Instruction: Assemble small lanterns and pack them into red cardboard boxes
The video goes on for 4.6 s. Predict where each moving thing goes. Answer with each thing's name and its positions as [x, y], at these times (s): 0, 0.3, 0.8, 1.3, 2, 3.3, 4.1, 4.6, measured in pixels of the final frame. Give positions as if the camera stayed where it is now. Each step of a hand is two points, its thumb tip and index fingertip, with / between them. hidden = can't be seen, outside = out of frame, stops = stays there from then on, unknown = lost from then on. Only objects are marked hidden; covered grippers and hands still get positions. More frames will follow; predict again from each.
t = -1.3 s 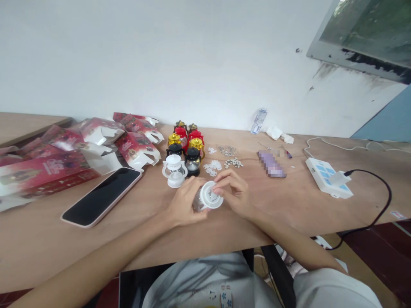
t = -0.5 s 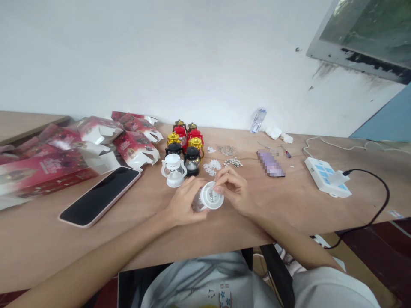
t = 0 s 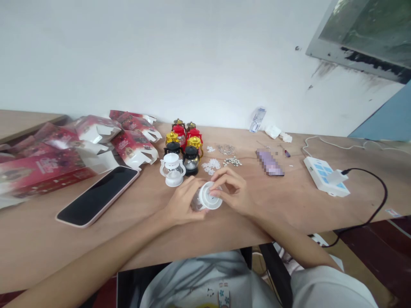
right hand: [211, 193]/[212, 192] [215, 196]/[212, 198] [214, 194]/[211, 187] [214, 192]/[215, 195] [222, 154]/[219, 155] [218, 204]/[214, 203] [215, 203]/[210, 207] [215, 205]/[210, 205]

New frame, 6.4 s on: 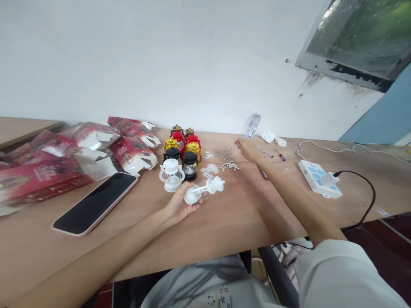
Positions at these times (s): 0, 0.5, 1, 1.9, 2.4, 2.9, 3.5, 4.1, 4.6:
white mini lantern: [204, 190] [206, 188] [207, 188] [211, 191] [211, 192] [212, 192] [212, 192] [208, 185] [209, 187]
thin wire lantern handle: [233, 150] [234, 154] hidden hidden hidden [233, 154] [234, 157] [226, 171] [228, 171]
left hand: [197, 186]/[202, 187] [199, 189]/[195, 186] [200, 190]/[197, 186] [204, 193]/[198, 189] stops
right hand: [238, 145]/[235, 145] [241, 151]/[239, 153] [242, 150]/[241, 149] [240, 147]/[240, 148] [236, 149]/[236, 151] [234, 151]/[234, 152] [235, 155]/[236, 159] [230, 167]/[229, 172] [231, 168]/[230, 173]

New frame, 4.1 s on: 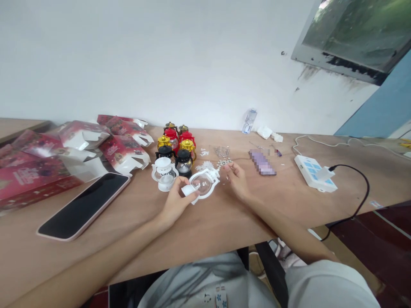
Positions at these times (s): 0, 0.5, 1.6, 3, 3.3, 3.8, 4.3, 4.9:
white mini lantern: [202, 184] [204, 186] [204, 184] [205, 198] [215, 195] [232, 181] [235, 184] [235, 184]
red cardboard box: [30, 181] [30, 181] [30, 181] [30, 181] [30, 181] [7, 178] outside [147, 105]
left hand: [200, 192]/[189, 186] [201, 193]/[190, 187] [200, 194]/[188, 182] [208, 210]/[199, 196] [210, 217]/[210, 195] [81, 178]/[49, 155] outside/[28, 53] [152, 93]/[158, 102]
right hand: [225, 164]/[225, 170] [226, 165]/[226, 170] [228, 165]/[227, 169] [209, 208]/[208, 211] [215, 203]/[211, 197] [227, 184]/[225, 172] [189, 177]/[179, 159] [182, 140]/[170, 105]

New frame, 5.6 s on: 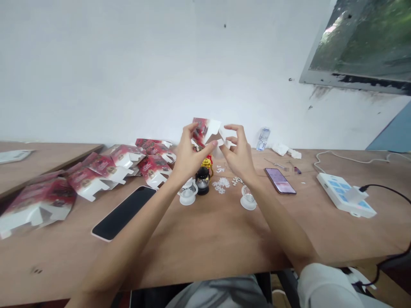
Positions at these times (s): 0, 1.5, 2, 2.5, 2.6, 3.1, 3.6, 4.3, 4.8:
white mini lantern: [249, 198] [249, 198] [249, 198] [249, 198] [249, 198] [249, 198] [252, 195] [278, 144] [256, 154]
red cardboard box: [208, 135] [206, 149] [208, 151] [207, 152] [207, 154] [198, 136] [191, 130] [227, 163] [238, 188]
left hand: [217, 145]/[202, 122] [213, 153]/[210, 146] [217, 157]/[206, 145] [221, 164]/[205, 150] [223, 171]/[207, 152] [200, 139]/[182, 108] [198, 143]/[171, 112] [228, 181]/[219, 148] [242, 199]/[231, 162]
right hand: [219, 142]/[223, 130] [221, 139]/[211, 136] [218, 145]/[217, 137] [212, 153]/[209, 134] [211, 157]/[209, 137] [203, 173]/[195, 165] [252, 188]/[247, 173] [297, 117]/[290, 119] [265, 126]/[268, 128]

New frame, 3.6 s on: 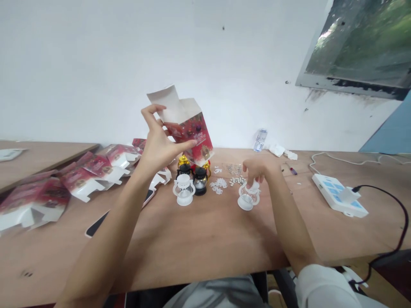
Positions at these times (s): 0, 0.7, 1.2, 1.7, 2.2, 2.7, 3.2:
white mini lantern: [249, 195] [274, 145] [253, 154] [242, 159] [236, 152] hidden hidden
red cardboard box: [189, 130] [224, 163] [231, 188] [230, 190] [226, 178] [227, 168] [223, 167]
left hand: [195, 144]/[169, 112] [225, 181]/[216, 148] [239, 199]/[228, 163] [237, 195]/[228, 163] [228, 181]/[219, 152] [227, 172]/[234, 142] [221, 169]/[222, 142]
right hand: [249, 188]/[244, 174] [292, 119]/[285, 120] [261, 127]/[265, 129] [235, 141]/[241, 144] [225, 150]/[233, 150] [248, 132]/[248, 111] [240, 138]/[223, 135]

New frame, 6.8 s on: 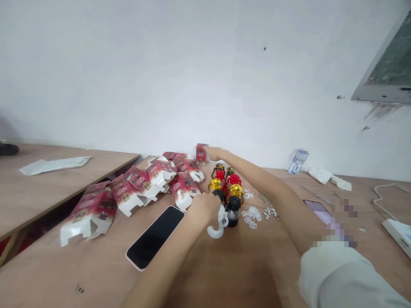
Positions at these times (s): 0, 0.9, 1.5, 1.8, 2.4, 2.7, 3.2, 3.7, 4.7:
white mini lantern: [218, 222] [218, 225] [266, 223] [245, 230] [246, 239] [251, 240] [247, 245] [248, 238] [253, 245]
small silver button battery: hidden hidden hidden hidden hidden hidden [271, 216] [269, 258] [263, 254]
left hand: [216, 231]/[214, 209] [216, 218]/[221, 210] [259, 243]/[246, 225] [260, 255]/[251, 227] [266, 273]/[256, 242] [264, 267]/[254, 235] [254, 254]/[255, 234] [254, 249]/[251, 229] [258, 252]/[253, 232]
right hand: [206, 158]/[203, 149] [209, 150]/[202, 138] [267, 245]/[270, 221] [258, 253]/[257, 232] [271, 216]/[267, 213] [269, 219]/[265, 216] [272, 216]/[270, 221] [276, 261]/[271, 263] [269, 257]/[265, 258]

